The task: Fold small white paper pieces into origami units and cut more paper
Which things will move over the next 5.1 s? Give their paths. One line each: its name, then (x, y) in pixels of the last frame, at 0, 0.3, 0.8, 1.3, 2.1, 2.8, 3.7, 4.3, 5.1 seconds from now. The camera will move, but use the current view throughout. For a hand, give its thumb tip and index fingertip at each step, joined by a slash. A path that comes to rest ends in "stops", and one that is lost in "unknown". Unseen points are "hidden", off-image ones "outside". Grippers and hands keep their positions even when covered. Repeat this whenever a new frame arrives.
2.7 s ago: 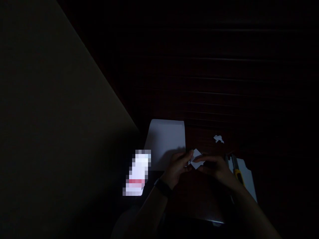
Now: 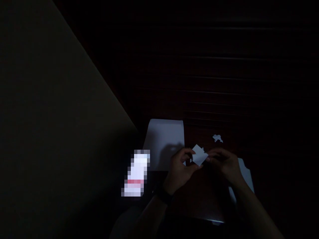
left hand: (202, 166)/(195, 154) (201, 166)/(195, 154) (201, 165)/(199, 158) (203, 166)/(195, 157) (196, 157)/(197, 155) stops
right hand: (206, 158)/(208, 154) (206, 158)/(206, 154) (205, 162)/(204, 158) (206, 163)/(206, 160) (203, 158)/(205, 156) (202, 157)/(204, 157) stops

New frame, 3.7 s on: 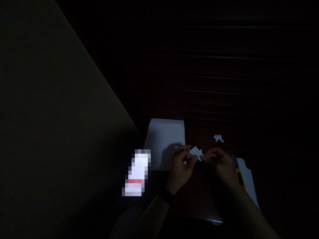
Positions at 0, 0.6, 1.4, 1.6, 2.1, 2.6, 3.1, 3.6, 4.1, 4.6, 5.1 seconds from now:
folded white origami paper: (196, 153) (195, 153) (196, 152) (195, 152) (194, 152) (193, 152) (191, 156) (195, 158) (202, 162) (205, 165) (203, 167)
left hand: (195, 157)/(196, 159) (194, 157)/(196, 159) (197, 157)/(193, 153) (196, 156)/(193, 153) (195, 156)/(192, 152) (194, 155)/(191, 153) (193, 159)/(191, 156) (199, 160)/(193, 155) (197, 156)/(202, 165) (202, 159)/(206, 167) (198, 162)/(201, 169)
right hand: (203, 157)/(207, 156) (201, 156)/(205, 156) (202, 156)/(208, 155) (203, 156)/(206, 152) (202, 156)/(204, 152) (199, 158)/(203, 154) (198, 162)/(203, 158) (206, 163)/(208, 160) (215, 174)/(209, 171) (219, 171)/(216, 170) (215, 174)/(219, 172)

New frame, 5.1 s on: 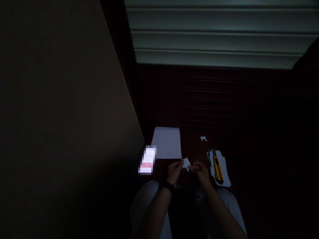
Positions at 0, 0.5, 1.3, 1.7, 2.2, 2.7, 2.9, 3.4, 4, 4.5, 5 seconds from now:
folded white origami paper: (186, 163) (185, 164) (188, 164) (186, 161) (187, 165) (188, 160) (191, 166) (190, 165) (185, 147) (185, 143) (185, 141)
left hand: (184, 161)/(186, 164) (184, 162)/(183, 162) (185, 162)/(184, 159) (186, 163)/(187, 164) (186, 164)/(187, 164) (185, 163)/(185, 160) (188, 167)/(187, 161) (187, 166)/(187, 164) (182, 146)/(182, 145) (182, 141)/(182, 141) (182, 139)/(181, 138)
right hand: (191, 167)/(194, 165) (189, 168)/(193, 166) (191, 168)/(198, 170) (190, 166)/(194, 168) (194, 164)/(195, 162) (194, 169)/(194, 162) (199, 170)/(197, 161) (193, 169)/(190, 165) (188, 149)/(186, 144) (188, 147)/(184, 143) (187, 145)/(184, 143)

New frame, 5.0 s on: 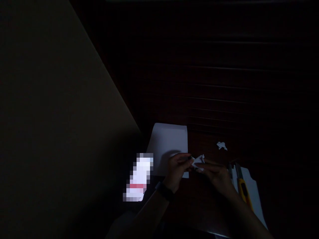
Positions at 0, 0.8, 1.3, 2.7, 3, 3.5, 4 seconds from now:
left hand: (193, 160)/(191, 155) (199, 164)/(200, 161) (197, 163)/(198, 163) (197, 163)/(194, 159) (198, 165)/(194, 157) (197, 163)/(193, 157) (195, 163)/(194, 160)
right hand: (201, 169)/(197, 164) (204, 164)/(202, 164) (206, 166)/(205, 164) (205, 161)/(209, 158) (204, 163)/(206, 159) (202, 165)/(207, 158) (201, 165)/(204, 159)

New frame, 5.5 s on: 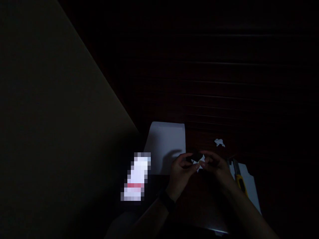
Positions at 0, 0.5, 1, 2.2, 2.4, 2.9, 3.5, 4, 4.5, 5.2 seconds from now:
folded white origami paper: (199, 163) (200, 161) (200, 163) (198, 167) (199, 168) (199, 168) (199, 165) (198, 162) (196, 172) (194, 162)
left hand: (199, 165)/(193, 155) (197, 165)/(198, 164) (198, 167)/(197, 161) (197, 167)/(195, 167) (198, 167)/(195, 167) (197, 167)/(195, 167) (197, 165)/(194, 164) (194, 162)/(192, 156) (197, 166)/(196, 158) (197, 166)/(192, 153)
right hand: (202, 163)/(202, 152) (203, 161)/(204, 153) (202, 168)/(202, 161) (199, 170)/(200, 167) (200, 171)/(202, 162) (199, 172)/(199, 160) (198, 171)/(198, 157) (199, 167)/(201, 155) (201, 175)/(199, 160) (201, 168)/(195, 162)

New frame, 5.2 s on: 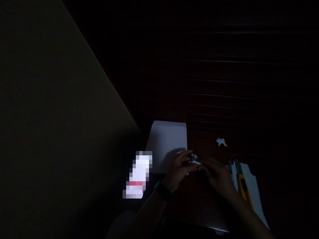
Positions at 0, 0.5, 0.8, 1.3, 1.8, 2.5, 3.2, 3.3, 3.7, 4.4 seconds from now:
left hand: (198, 164)/(194, 152) (191, 157)/(192, 154) (191, 157)/(191, 157) (192, 158)/(192, 158) (194, 161)/(194, 158) (193, 160)/(193, 158) (195, 162)/(194, 159) (194, 161)/(193, 159) (193, 159)/(191, 157) (196, 161)/(195, 159)
right hand: (202, 166)/(196, 161) (202, 169)/(193, 163) (201, 169)/(193, 163) (198, 169)/(194, 165) (199, 169)/(195, 163) (199, 169)/(195, 165) (198, 169)/(194, 163) (197, 169)/(194, 163) (198, 166)/(194, 162) (198, 168)/(195, 169)

